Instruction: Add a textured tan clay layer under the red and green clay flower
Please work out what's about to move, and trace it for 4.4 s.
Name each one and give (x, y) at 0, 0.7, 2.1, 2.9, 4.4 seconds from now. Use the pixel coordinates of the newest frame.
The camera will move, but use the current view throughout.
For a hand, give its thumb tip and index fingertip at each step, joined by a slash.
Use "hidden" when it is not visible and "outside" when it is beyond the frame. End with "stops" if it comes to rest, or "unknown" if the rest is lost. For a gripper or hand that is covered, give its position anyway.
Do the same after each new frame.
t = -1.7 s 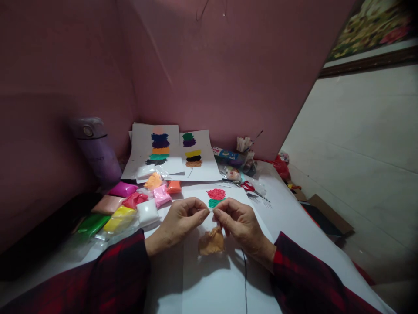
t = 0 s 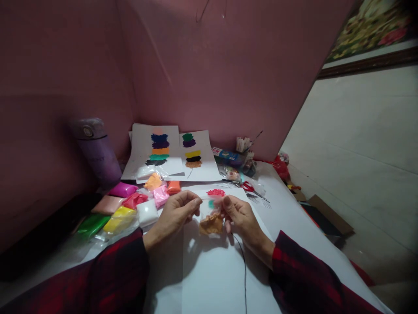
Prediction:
clear bag of tan clay: (212, 222) (158, 167) (151, 182) stops
left hand: (203, 199)/(199, 206) (153, 169)/(150, 174) (197, 189)/(199, 200) (188, 185)/(181, 206) (269, 242)/(263, 224)
right hand: (220, 199)/(216, 209) (216, 202)/(218, 213) (226, 197)/(225, 205) (250, 180)/(246, 184) outside/(128, 239)

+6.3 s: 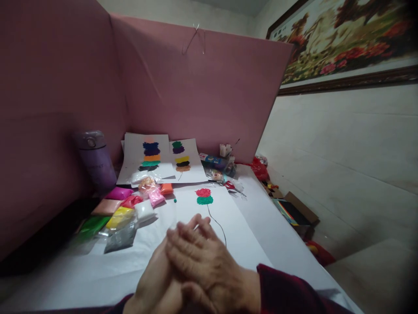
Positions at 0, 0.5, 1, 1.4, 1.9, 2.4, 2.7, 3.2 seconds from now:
small piece of tan clay: hidden hidden hidden (203, 255) hidden hidden hidden (213, 237)
left hand: (213, 230)/(219, 222) (208, 241)/(223, 238) (201, 236)/(214, 232) (195, 225)/(211, 222) (195, 221)/(212, 220) (203, 223)/(221, 225) (202, 218)/(220, 221) (211, 229)/(217, 226)
right hand: (173, 287)/(160, 241) (182, 280)/(171, 232) (197, 258)/(185, 223) (226, 251)/(213, 239) (205, 299)/(194, 257) (224, 287)/(205, 257) (230, 259)/(214, 243) (221, 242)/(213, 235)

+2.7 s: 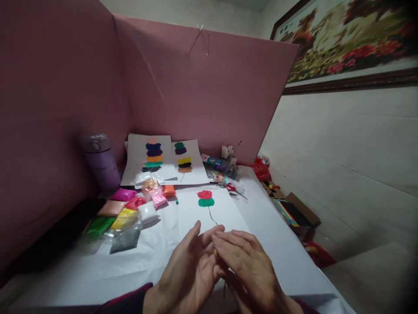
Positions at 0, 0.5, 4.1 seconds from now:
small piece of tan clay: hidden (214, 243) (212, 205)
left hand: (204, 224)/(221, 227) (212, 236)/(218, 232) (227, 266)/(215, 259)
right hand: (230, 266)/(216, 250) (222, 248)/(215, 242) (215, 207)/(214, 209)

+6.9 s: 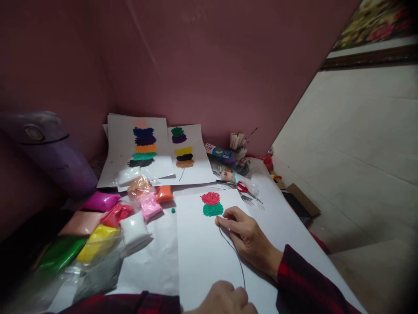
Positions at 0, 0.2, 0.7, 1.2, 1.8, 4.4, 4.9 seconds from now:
left hand: (239, 308)/outside (238, 311)/outside outside outside outside unknown
right hand: (226, 225)/(214, 222) (224, 226)/(214, 223) (225, 228)/(215, 225) (224, 227)/(216, 228) (235, 227)/(222, 223) (244, 189)/(241, 191) (223, 186)/(221, 188)

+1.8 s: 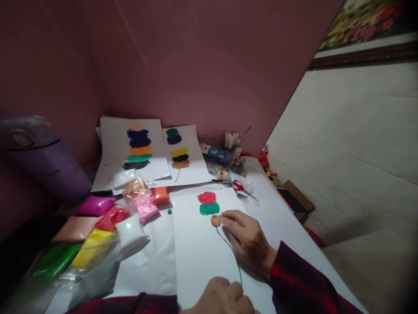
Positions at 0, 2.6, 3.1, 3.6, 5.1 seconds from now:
right hand: (231, 224)/(218, 221) (239, 187)/(236, 189) (218, 185)/(217, 187) (229, 183)/(226, 184) (243, 173)/(246, 178)

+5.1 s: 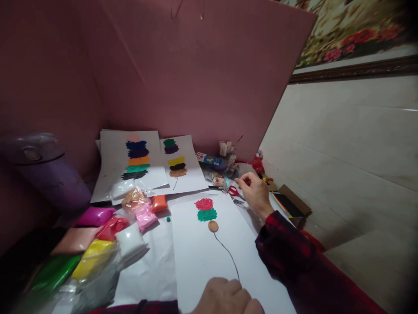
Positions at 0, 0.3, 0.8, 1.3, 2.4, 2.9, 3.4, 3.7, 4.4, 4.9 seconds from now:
thin clear plastic sculpting tool: hidden hidden hidden hidden hidden hidden (251, 184) (231, 205) (229, 217) (234, 213)
left hand: (259, 306)/outside (268, 307)/outside outside (258, 296)/outside (258, 296)/(238, 310) (257, 297)/(237, 309) (257, 290)/(242, 307) (234, 268)/(238, 270) (224, 263)/(229, 245) (223, 262)/(229, 248)
right hand: (237, 179)/(240, 184) (233, 190)/(235, 195) (244, 186)/(243, 194) (256, 185)/(252, 189) (247, 194)/(243, 192) (256, 183)/(254, 185) (251, 180)/(251, 185) (227, 202)/(233, 204) (220, 213)/(225, 217) (221, 212)/(227, 215)

